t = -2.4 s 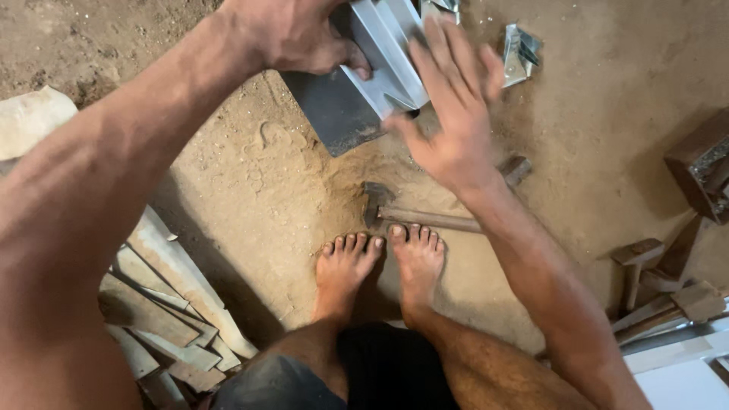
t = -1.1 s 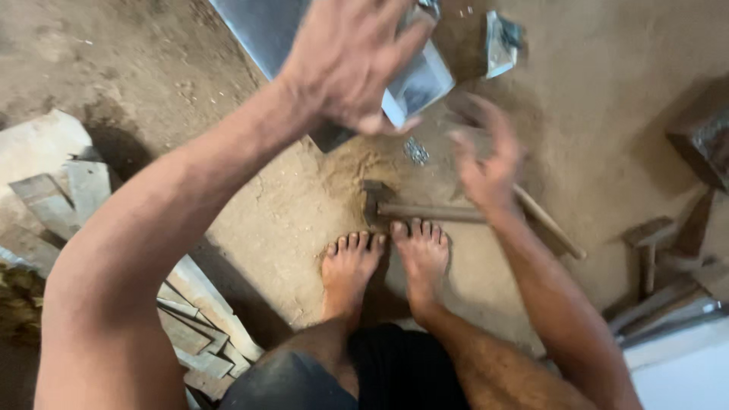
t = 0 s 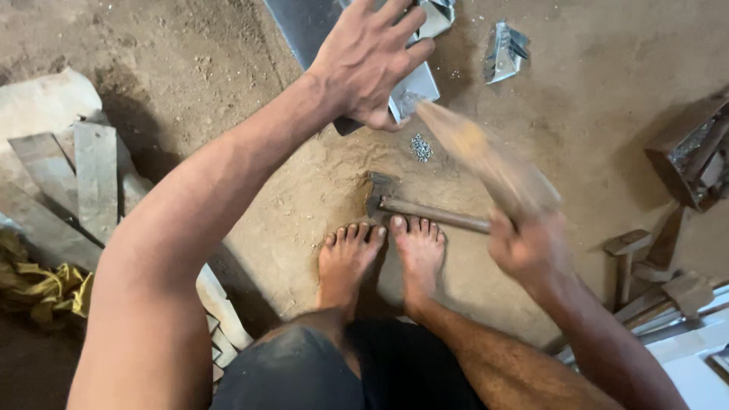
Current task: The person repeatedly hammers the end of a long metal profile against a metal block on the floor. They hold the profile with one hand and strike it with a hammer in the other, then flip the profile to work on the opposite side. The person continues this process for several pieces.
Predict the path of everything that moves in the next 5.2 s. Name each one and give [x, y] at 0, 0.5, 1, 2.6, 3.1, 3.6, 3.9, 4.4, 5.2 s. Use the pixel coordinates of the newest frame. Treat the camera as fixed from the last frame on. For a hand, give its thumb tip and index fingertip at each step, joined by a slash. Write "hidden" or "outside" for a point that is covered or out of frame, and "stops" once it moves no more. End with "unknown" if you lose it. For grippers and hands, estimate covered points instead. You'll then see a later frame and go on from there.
long folded sheet-metal profile: [399, 63] [397, 54] [379, 21] outside [311, 1] [315, 7] outside outside outside
hammer with dark handle: [421, 212] [421, 212] [421, 212] [472, 180] [459, 134] [449, 193] [461, 208] stops
long-headed hammer with light wooden handle: [507, 194] [504, 190] [574, 222] [550, 187] stops
small triangular sheet-metal piece: hidden hidden hidden hidden hidden hidden [504, 66] [576, 156] [533, 164]
left hand: [399, 121]/[420, 43] [391, 117]/[413, 43] [396, 121]/[416, 39] outside unknown
right hand: [491, 204]/[507, 180] [499, 202]/[499, 186] [519, 229]/[535, 217] [439, 195]/[461, 154] [429, 149]/[420, 154] [411, 191]/[411, 153] [484, 86]/[511, 72] [594, 153]/[593, 149] [524, 175]/[544, 164]

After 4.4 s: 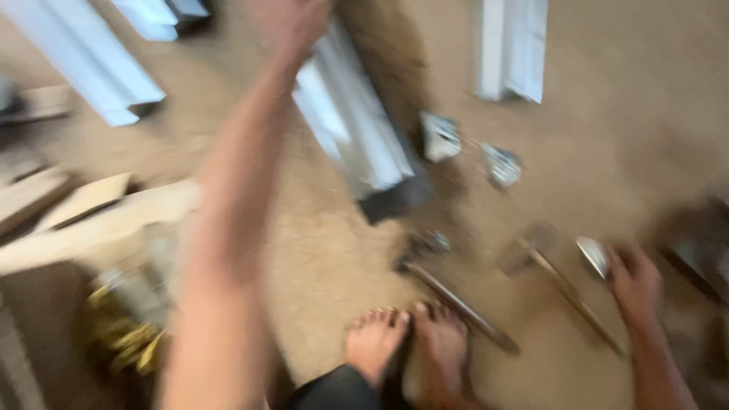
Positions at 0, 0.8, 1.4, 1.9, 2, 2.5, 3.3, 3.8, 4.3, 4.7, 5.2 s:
long folded sheet-metal profile: [347, 108] [353, 114] [369, 148] [358, 141] [357, 149] [354, 146] [356, 145] [355, 142] [354, 176] stops
hammer with dark handle: [450, 298] [450, 298] [450, 298] [450, 298] [450, 298] [438, 274] [457, 210] [463, 224] [432, 298] stops
small triangular sheet-metal piece: [592, 256] [545, 261] [454, 240] [445, 242] hidden hidden hidden hidden hidden [399, 240] [398, 234]
left hand: [328, 8]/[315, 4] [372, 182]/[404, 148] [401, 251]/[437, 202] [408, 220]/[415, 214] [401, 240]/[416, 211] [423, 245]/[407, 202] [396, 216]/[387, 182] [406, 205]/[387, 180] [401, 253]/[399, 229] [411, 240]/[386, 189] [411, 238]/[382, 187]
right hand: [609, 253]/[609, 250] [538, 272]/[555, 262] [436, 247]/[458, 222] [424, 278]/[462, 224] [413, 286]/[471, 215] [421, 285]/[456, 244] [469, 218]/[471, 210] [484, 232]/[473, 219] [406, 246]/[403, 237] [416, 241]/[418, 226] [456, 247]/[452, 238]

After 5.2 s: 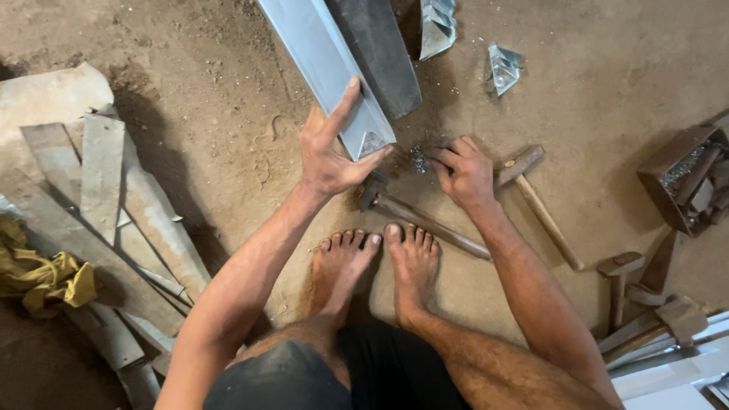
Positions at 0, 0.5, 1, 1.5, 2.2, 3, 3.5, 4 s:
long folded sheet-metal profile: [321, 63] [306, 66] [309, 59] [319, 63] [310, 45] [325, 49] [319, 39] [359, 22]
long-headed hammer with light wooden handle: [539, 207] [539, 207] [539, 207] [532, 209] [431, 160] [476, 190] [459, 192] [522, 224]
small triangular sheet-metal piece: [371, 145] [355, 149] [358, 140] [365, 136] [360, 134] [367, 127] [367, 125] hidden
left hand: [386, 150]/[355, 80] [376, 155]/[341, 86] [376, 144]/[342, 70] [378, 142]/[349, 74] [376, 138]/[351, 70] [381, 136]/[356, 67] [383, 134]/[354, 63] [384, 102]/[399, 58]
right hand: [434, 164]/[430, 153] [418, 163]/[419, 156] [475, 160]/[487, 141] [524, 248]/[544, 229] [452, 205]/[463, 198] [473, 211]/[487, 192] [460, 217]/[474, 208] [440, 176]/[441, 166]

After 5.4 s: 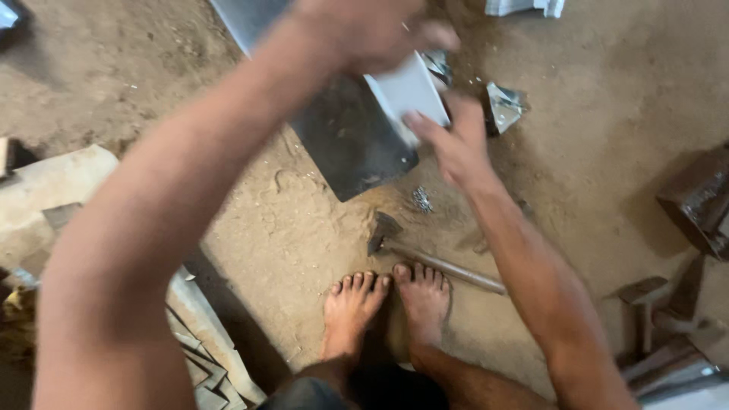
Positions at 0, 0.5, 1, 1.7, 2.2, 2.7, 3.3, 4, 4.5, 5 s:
long folded sheet-metal profile: [393, 68] [362, 62] [436, 113] [387, 118] [377, 110] [385, 123] [375, 104] [373, 95] [368, 101] [319, 118]
hammer with dark handle: [433, 263] [433, 263] [433, 263] [433, 263] [433, 263] [433, 263] [433, 263] [433, 263] [428, 246] [466, 248]
long-headed hammer with light wooden handle: [535, 258] [535, 258] [542, 268] [505, 259] [482, 212] [495, 225] [515, 253] [479, 210] [560, 241] [560, 241]
small triangular sheet-metal piece: hidden hidden [444, 155] [411, 158] [409, 159] [408, 161] [414, 159] [414, 158] [409, 158] hidden
left hand: [444, 54]/[390, 47] [394, 206]/[407, 103] [430, 174]/[441, 91] [395, 175]/[417, 101] [400, 175]/[416, 102] [395, 176]/[417, 106] [396, 178]/[414, 110] [392, 176]/[417, 108] [382, 136]/[405, 99] [427, 54]/[398, 30]
right hand: [414, 122]/[411, 97] [400, 157]/[394, 150] [501, 223]/[530, 206] [510, 289]/[513, 278] [494, 262]/[505, 248] [488, 251]/[504, 243] [493, 279]/[511, 271] [488, 251]/[496, 244] [434, 251]/[438, 239] [442, 239]/[460, 193]

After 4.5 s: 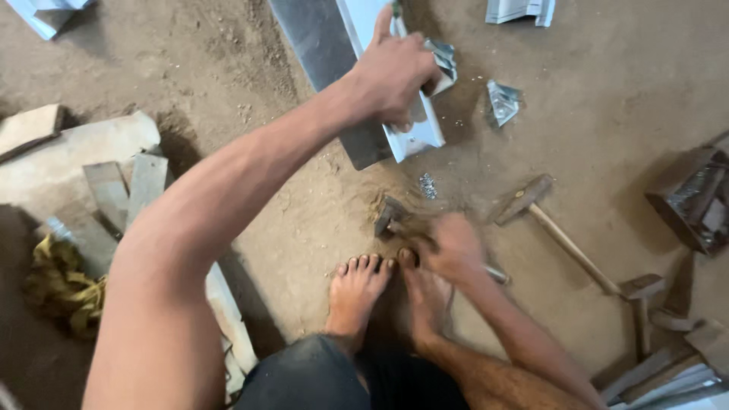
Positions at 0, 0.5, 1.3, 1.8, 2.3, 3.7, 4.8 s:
long folded sheet-metal profile: [390, 74] [354, 72] [249, 14] outside outside outside outside
long folded sheet-metal profile: [521, 10] [521, 10] [521, 10] [521, 10] [521, 10] outside [348, 68]
hammer with dark handle: [431, 239] [469, 218] [417, 188] [406, 226] [406, 228] [430, 262] [430, 262]
left hand: [395, 123]/[417, 91] [439, 42]/[414, 27] unknown
right hand: [436, 245]/[440, 233] [447, 215]/[464, 171] [411, 192]/[416, 153] [409, 233]/[408, 212] [410, 239]/[416, 209] [481, 136]/[478, 101] [481, 175]/[503, 149]

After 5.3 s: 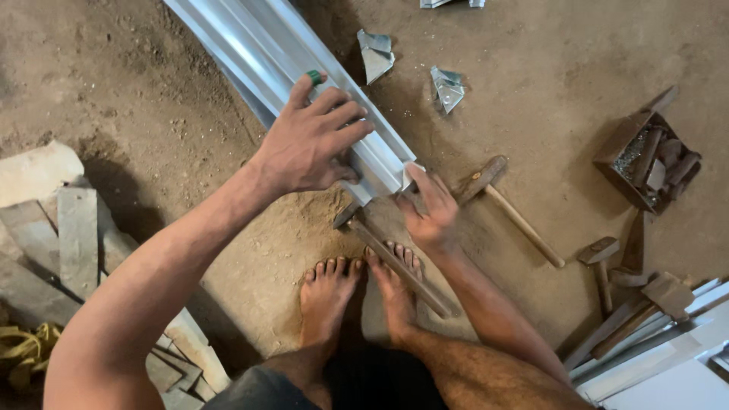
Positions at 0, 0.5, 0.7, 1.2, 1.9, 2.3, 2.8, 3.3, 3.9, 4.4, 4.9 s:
long folded sheet-metal profile: [296, 91] [293, 91] [288, 86] [270, 87] [259, 70] [265, 80] [260, 80] [264, 83] [276, 120] [279, 130] [271, 133]
hammer with dark handle: [390, 260] [390, 260] [390, 260] [390, 260] [427, 242] [380, 205] [394, 164] [399, 173] [358, 242] stops
small triangular sheet-metal piece: [408, 178] [407, 175] [406, 176] [377, 167] [329, 153] hidden hidden hidden [337, 193] [329, 176] [322, 179]
left hand: [351, 179]/[366, 128] [356, 180]/[365, 131] [357, 182]/[359, 139] [358, 204]/[348, 149] [336, 165]/[314, 116] [333, 168]/[314, 121] [332, 169]/[314, 124] [333, 153]/[315, 123] [340, 197]/[329, 163] [344, 179]/[304, 121] [340, 182]/[298, 123]
right hand: [402, 195]/[417, 164] [391, 183]/[410, 153] [389, 187]/[403, 161] [359, 239]/[412, 146] [415, 239]/[413, 238] [376, 223]/[391, 239] [385, 152]/[419, 156] [402, 174]/[427, 176] [337, 184]/[338, 181] [406, 175]/[400, 167] [392, 171]/[392, 166]

